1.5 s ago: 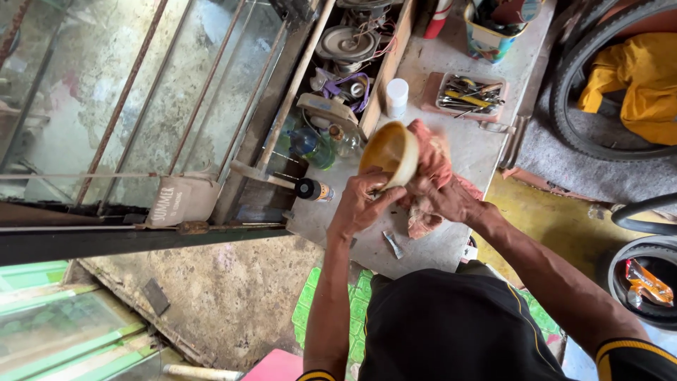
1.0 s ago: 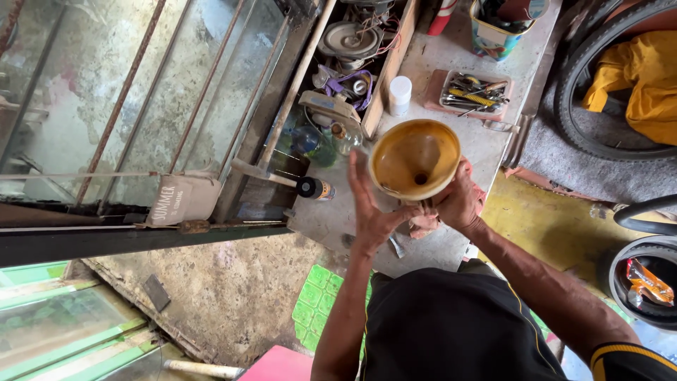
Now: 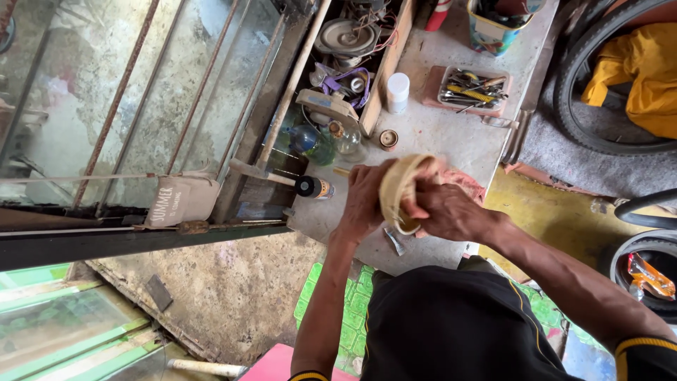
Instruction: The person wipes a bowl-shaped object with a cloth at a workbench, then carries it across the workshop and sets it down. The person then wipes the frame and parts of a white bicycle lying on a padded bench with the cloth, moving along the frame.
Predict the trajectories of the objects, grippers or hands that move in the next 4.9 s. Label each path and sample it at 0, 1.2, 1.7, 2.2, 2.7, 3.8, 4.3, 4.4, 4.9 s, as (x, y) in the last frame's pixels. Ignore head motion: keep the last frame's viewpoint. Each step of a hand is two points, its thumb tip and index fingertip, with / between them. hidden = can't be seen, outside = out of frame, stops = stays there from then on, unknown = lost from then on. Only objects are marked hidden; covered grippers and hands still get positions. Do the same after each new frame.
yellow plastic funnel: (398, 193) (404, 189) (406, 181) (381, 178) (375, 170) (380, 178) (408, 186) (416, 189) (446, 238)
dirty pink cloth: (450, 182) (453, 186) (453, 185) (438, 177) (434, 193) (442, 184) (445, 169) stops
left hand: (407, 201)/(395, 158) (358, 146)/(366, 171) (377, 146)/(393, 157) (345, 141)/(375, 147) (330, 135)/(350, 148) (330, 149)/(348, 164) (351, 162)/(377, 176) (359, 165)/(384, 178) (419, 187)/(448, 195)
right hand: (416, 222)/(405, 205) (408, 205)/(395, 194) (403, 203)/(396, 186) (408, 212)/(405, 197) (390, 226)/(391, 226) (450, 158)/(450, 159) (450, 190)/(432, 183) (455, 192)/(439, 189) (491, 261)/(484, 261)

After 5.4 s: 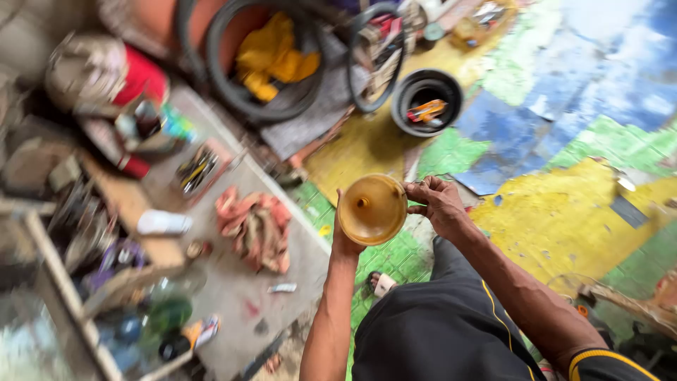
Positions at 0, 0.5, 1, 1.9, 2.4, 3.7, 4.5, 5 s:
yellow plastic funnel: (371, 210) (536, 130) (627, 46) outside outside outside outside outside
left hand: (339, 192)/(368, 187) (493, 101)/(522, 111) (583, 30)/(586, 51) outside outside outside outside outside
right hand: (413, 186)/(425, 191) (600, 113)/(597, 121) outside outside outside outside outside outside

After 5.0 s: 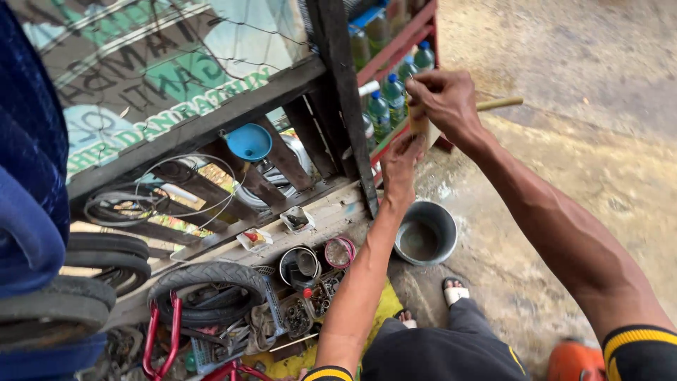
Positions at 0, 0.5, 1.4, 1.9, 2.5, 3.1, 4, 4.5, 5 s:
yellow plastic funnel: (425, 122) (382, 71) (375, 77) (373, 78) hidden hidden hidden hidden hidden
left hand: (423, 136)/(424, 132) (379, 70)/(378, 70) (369, 158)/(369, 153) (365, 263)/(365, 260) outside outside outside outside outside
right hand: (410, 83)/(408, 82) (344, 16)/(343, 16) (350, 27)/(346, 31) (356, 51)/(357, 57) (321, 218)/(319, 222) outside outside outside outside

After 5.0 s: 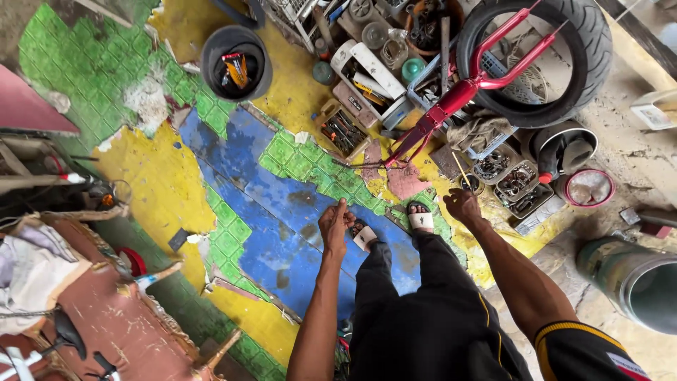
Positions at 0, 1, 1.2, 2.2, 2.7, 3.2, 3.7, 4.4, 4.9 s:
left hand: (343, 189)/(347, 204) (292, 188)/(298, 201) (273, 195)/(281, 205) (187, 134)/(193, 134) (141, 83)/(146, 84) (62, 73)/(82, 81) outside/(15, 37) outside outside
right hand: (434, 188)/(439, 178) (403, 193)/(410, 185) (376, 187)/(385, 178) (170, 169)/(170, 157) (89, 104)/(93, 106) (92, 101)/(102, 95) (25, 45)/(34, 41) outside outside

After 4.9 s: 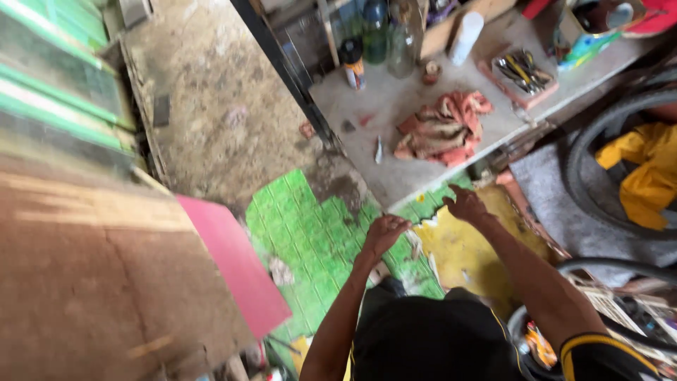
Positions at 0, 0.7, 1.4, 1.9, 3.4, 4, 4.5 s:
dirty pink cloth: (444, 128) (444, 128) (444, 128) (444, 128) (427, 114) (441, 127) (438, 129)
small silver squeeze tube: (379, 150) (381, 149) (486, 99) (477, 77) stops
left hand: (415, 225)/(406, 224) (371, 176)/(367, 181) (407, 130)/(405, 135) (413, 130)/(408, 134) (403, 75)/(411, 96) (416, 94)/(422, 106) (410, 102)/(415, 117)
right hand: (430, 192)/(440, 173) (388, 159)/(380, 147) (478, 93)/(486, 80) (498, 110)/(527, 98) (417, 76)/(421, 75) (405, 102)/(408, 98) (407, 109)/(412, 109)

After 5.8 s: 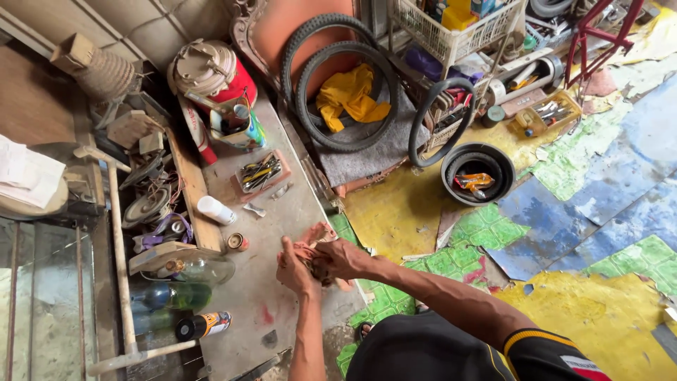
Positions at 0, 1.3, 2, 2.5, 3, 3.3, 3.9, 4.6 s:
dirty pink cloth: (320, 254) (384, 225) (352, 256) (458, 265) outside outside outside outside
left hand: (284, 239)/(297, 250) (380, 228)/(379, 212) (343, 244)/(356, 233) (457, 246)/(466, 228) outside outside outside outside
right hand: (315, 263)/(320, 257) (380, 191)/(368, 179) (369, 218)/(352, 217) (474, 247)/(474, 225) outside outside outside outside

